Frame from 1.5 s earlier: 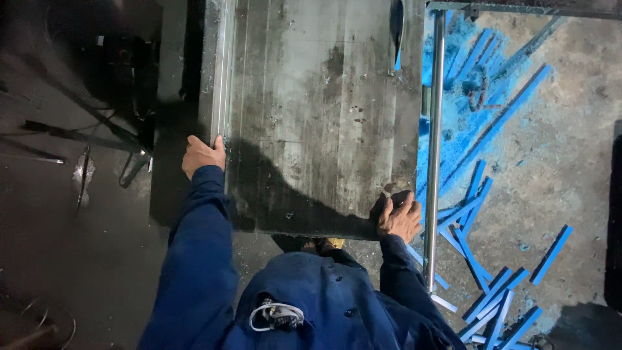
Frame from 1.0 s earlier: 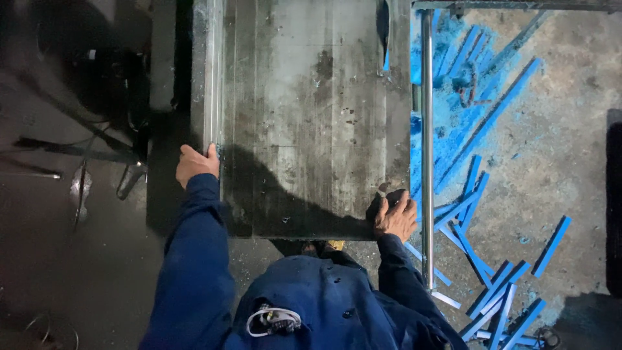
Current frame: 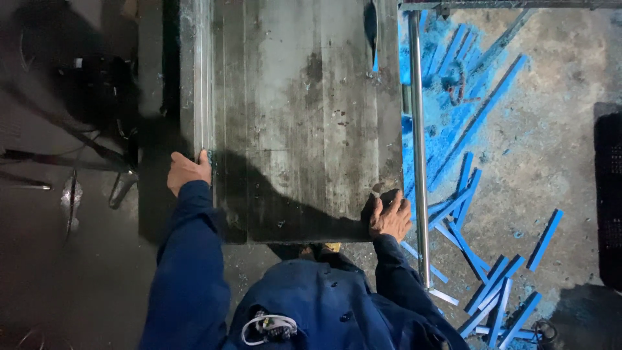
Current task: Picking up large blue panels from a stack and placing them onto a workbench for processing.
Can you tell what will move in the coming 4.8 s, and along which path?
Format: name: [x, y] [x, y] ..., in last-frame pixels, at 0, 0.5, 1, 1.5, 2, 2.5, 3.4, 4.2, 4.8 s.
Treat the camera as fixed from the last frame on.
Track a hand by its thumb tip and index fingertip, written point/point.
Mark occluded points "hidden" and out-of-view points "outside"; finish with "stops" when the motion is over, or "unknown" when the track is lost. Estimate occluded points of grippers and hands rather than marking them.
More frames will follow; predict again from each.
left hand: [203, 150]/[174, 157] [204, 151]/[178, 158] [204, 150]/[179, 157] [204, 149]/[174, 153] [203, 148]/[179, 156] [204, 149]/[180, 156] [202, 153]/[179, 160] [203, 162]/[176, 152] [273, 207]/[271, 177]
right hand: [377, 201]/[401, 191] [377, 200]/[401, 191] [342, 192]/[363, 168] [321, 193]/[333, 155] [318, 195]/[331, 152] [319, 194]/[332, 153] [317, 197]/[330, 155] [317, 199]/[329, 158] [322, 213]/[333, 197]

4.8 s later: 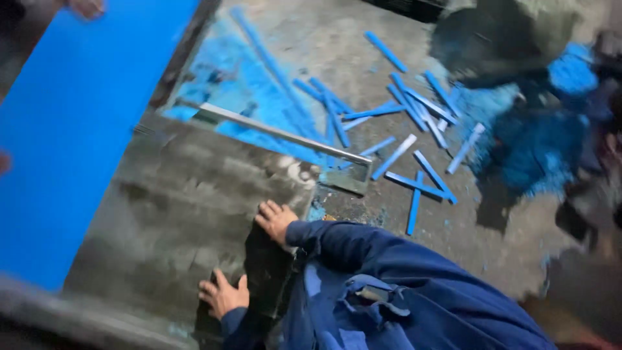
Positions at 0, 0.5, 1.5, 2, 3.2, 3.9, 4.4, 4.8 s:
blue rectangular panel: [47, 194] [47, 194] [47, 194] [47, 194] [47, 194] [108, 214] [124, 226] [163, 251]
left hand: [245, 275]/[216, 267] [241, 275]/[212, 270] [243, 276]/[214, 268] [244, 275]/[214, 267] [222, 257]/[193, 257] [169, 230]/[142, 228] [185, 239]/[156, 238] [240, 261]/[211, 260]
right hand: [269, 229]/[257, 214] [265, 225]/[257, 213] [269, 244]/[253, 217] [269, 244]/[252, 217] [271, 241]/[253, 215] [273, 240]/[253, 216] [274, 239]/[256, 214] [270, 213]/[271, 193]

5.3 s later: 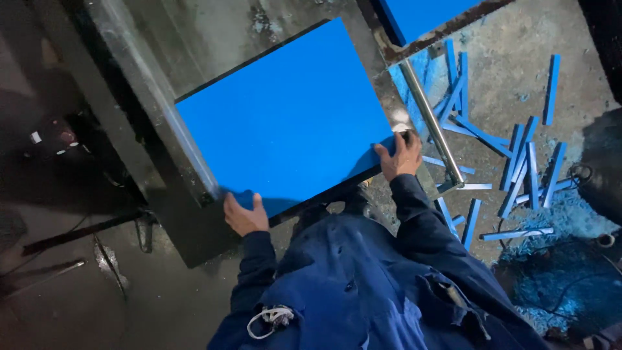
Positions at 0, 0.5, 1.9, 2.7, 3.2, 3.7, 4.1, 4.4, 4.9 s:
blue rectangular panel: [285, 117] [341, 89] outside outside stops
left hand: [257, 196]/[228, 193] [270, 187]/[248, 192] [415, 73]/[395, 61] [217, 159]/[188, 157] [212, 172]/[178, 170] [205, 165]/[181, 172] stops
right hand: [378, 148]/[399, 134] [406, 131]/[424, 119] [452, 145]/[472, 135] [366, 150]/[376, 118] [362, 151]/[376, 119] stops

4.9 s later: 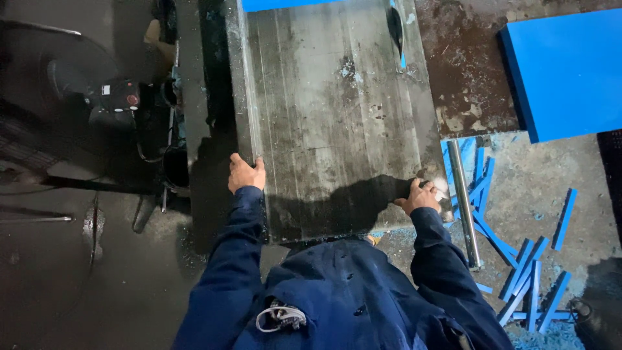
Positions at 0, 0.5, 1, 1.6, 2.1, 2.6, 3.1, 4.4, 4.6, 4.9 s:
blue rectangular panel: [287, 4] [287, 4] [287, 4] [287, 4] [287, 4] [287, 4] [287, 4] [287, 4] outside outside
left hand: [259, 159]/[236, 158] [260, 160]/[236, 158] [259, 159]/[236, 158] [259, 159]/[235, 158] [259, 159]/[234, 153] [326, 201]/[313, 168] [325, 202]/[313, 167] [340, 117]/[326, 90] [349, 88]/[334, 63] [347, 60]/[331, 41]

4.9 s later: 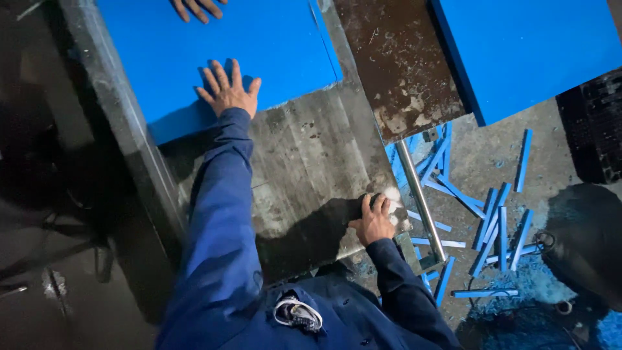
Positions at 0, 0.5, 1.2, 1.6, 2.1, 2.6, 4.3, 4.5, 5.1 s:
blue rectangular panel: [224, 53] [216, 52] [243, 71] [264, 102] [324, 201] [303, 212] [353, 221] [411, 164] [548, 33]
narrow blue offcut strip: [326, 41] [326, 41] [333, 55] [342, 75] [373, 148] [441, 183] [515, 250] stops
left hand: [260, 81]/[234, 60] [258, 92]/[232, 72] [271, 124]/[246, 106] [283, 154]/[257, 135] [310, 231]/[288, 213] [266, 252]/[232, 248] unknown
right hand: [350, 225]/[368, 194] [359, 194]/[371, 178] [343, 98]/[351, 89] [352, 125]/[360, 121] [378, 191]/[384, 186] [459, 225]/[464, 223] [437, 221]/[429, 221] [506, 190]/[497, 188] [494, 149]/[492, 141]

